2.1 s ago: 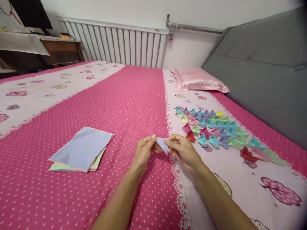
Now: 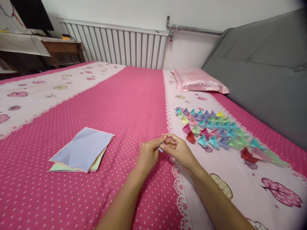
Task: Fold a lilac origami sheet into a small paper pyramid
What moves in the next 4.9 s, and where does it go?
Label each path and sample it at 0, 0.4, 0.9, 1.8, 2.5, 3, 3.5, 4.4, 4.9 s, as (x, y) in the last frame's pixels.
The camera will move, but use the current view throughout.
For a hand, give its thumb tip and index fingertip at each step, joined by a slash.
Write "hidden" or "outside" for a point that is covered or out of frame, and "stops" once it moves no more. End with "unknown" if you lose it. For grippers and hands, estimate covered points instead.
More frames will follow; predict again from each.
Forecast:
lilac folded origami paper: (161, 148) (166, 141) (164, 144) (163, 143) hidden hidden hidden hidden (160, 148)
left hand: (159, 147)/(168, 137) (171, 151)/(170, 135) (170, 149)/(166, 153) (161, 143)/(161, 139) (159, 145)/(161, 145) (158, 147)/(161, 147) (158, 147)/(160, 147) (157, 146)/(161, 146) (155, 144)/(158, 144)
right hand: (161, 145)/(162, 136) (164, 143)/(166, 133) (166, 139)/(165, 141) (167, 142)/(163, 138) (164, 145)/(161, 145) (163, 146)/(161, 146) (163, 146)/(162, 147) (163, 146)/(160, 146) (165, 143)/(163, 145)

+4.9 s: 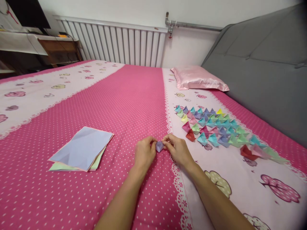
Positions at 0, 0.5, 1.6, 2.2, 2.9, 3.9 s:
right hand: (165, 142)/(163, 143) (168, 144)/(166, 145) (163, 148)/(160, 151) (163, 148)/(158, 145) (162, 148)/(159, 144) (164, 147)/(161, 142)

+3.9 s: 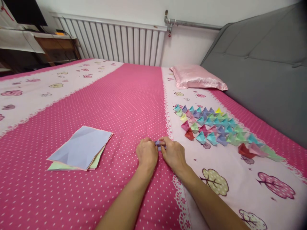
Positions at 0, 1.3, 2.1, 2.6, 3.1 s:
lilac folded origami paper: (159, 144) (158, 146) (160, 145) (166, 139) (243, 153)
left hand: (155, 145)/(154, 147) (153, 143)/(157, 149) (157, 145)/(160, 143) (148, 137)/(147, 131) (152, 139)/(152, 136)
right hand: (163, 146)/(160, 141) (159, 143)/(160, 148) (163, 150)/(162, 144) (172, 144)/(168, 142) (258, 159)/(249, 155)

